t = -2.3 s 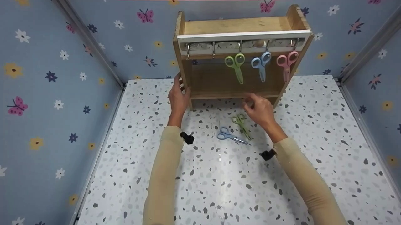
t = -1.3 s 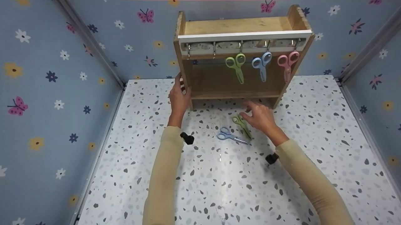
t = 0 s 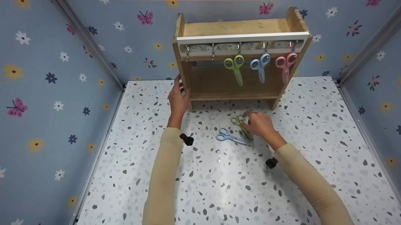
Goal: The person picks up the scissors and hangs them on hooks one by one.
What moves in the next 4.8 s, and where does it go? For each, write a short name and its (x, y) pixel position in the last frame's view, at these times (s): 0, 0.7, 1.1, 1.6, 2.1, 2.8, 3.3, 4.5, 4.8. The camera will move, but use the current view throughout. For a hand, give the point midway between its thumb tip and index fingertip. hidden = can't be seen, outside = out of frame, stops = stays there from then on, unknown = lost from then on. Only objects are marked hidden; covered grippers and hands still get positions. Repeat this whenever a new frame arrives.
right hand: (238, 118) (237, 123) (238, 125) stops

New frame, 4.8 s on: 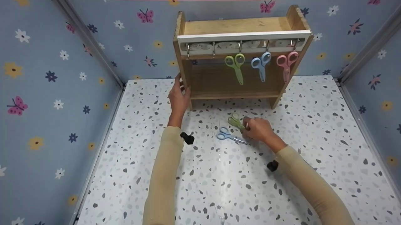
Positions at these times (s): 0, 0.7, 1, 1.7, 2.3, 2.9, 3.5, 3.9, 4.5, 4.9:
green scissors: (241, 126) (240, 121) (239, 118) (237, 113) (236, 108) (233, 103) (231, 97) (229, 93) (227, 88) (223, 86)
right hand: (239, 127) (238, 122) (238, 120) (237, 115) (236, 109) (234, 104) (232, 99) (231, 96) (229, 91) (225, 89)

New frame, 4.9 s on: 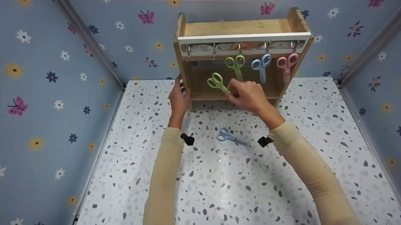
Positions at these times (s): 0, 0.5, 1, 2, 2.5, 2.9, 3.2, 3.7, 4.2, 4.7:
green scissors: (223, 88) (219, 83) (218, 77) (217, 74) (216, 74) (216, 73) (216, 73) (215, 73) stops
right hand: (225, 90) (222, 86) (221, 82) (219, 79) (217, 80) (218, 79) (218, 81) (217, 84) stops

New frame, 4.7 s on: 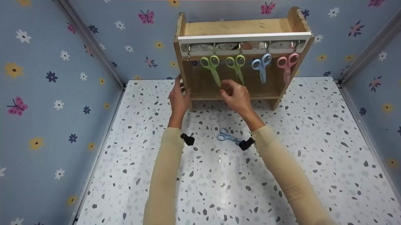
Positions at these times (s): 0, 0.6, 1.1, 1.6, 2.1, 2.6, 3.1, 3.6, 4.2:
right hand: (217, 85) (218, 88) (220, 95) (222, 100) (224, 105) (225, 111) (225, 119) (226, 127) (229, 135)

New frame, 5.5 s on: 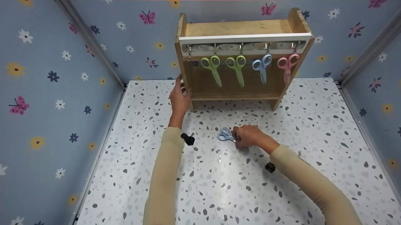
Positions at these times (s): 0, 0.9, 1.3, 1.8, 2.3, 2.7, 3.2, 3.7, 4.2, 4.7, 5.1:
light blue scissors: (231, 137) (231, 137) (232, 134) (232, 126) (230, 120) (228, 116) (225, 111) (220, 106) (215, 102) (210, 97) (206, 92)
right hand: (232, 138) (233, 136) (233, 134) (233, 127) (231, 121) (228, 117) (225, 112) (221, 107) (217, 103) (211, 99) (209, 94)

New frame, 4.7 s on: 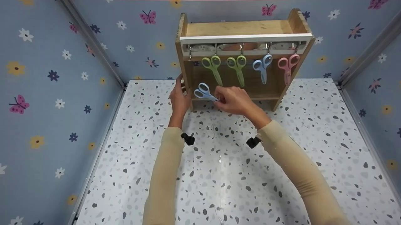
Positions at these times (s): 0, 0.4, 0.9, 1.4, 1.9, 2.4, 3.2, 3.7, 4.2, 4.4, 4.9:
light blue scissors: (210, 97) (206, 92) (202, 87) (198, 81) (195, 76) (195, 74) (195, 75) (195, 74) stops
right hand: (212, 99) (209, 94) (204, 90) (200, 84) (197, 80) (197, 79) (197, 80) (199, 83) (199, 85) (198, 86) (195, 86)

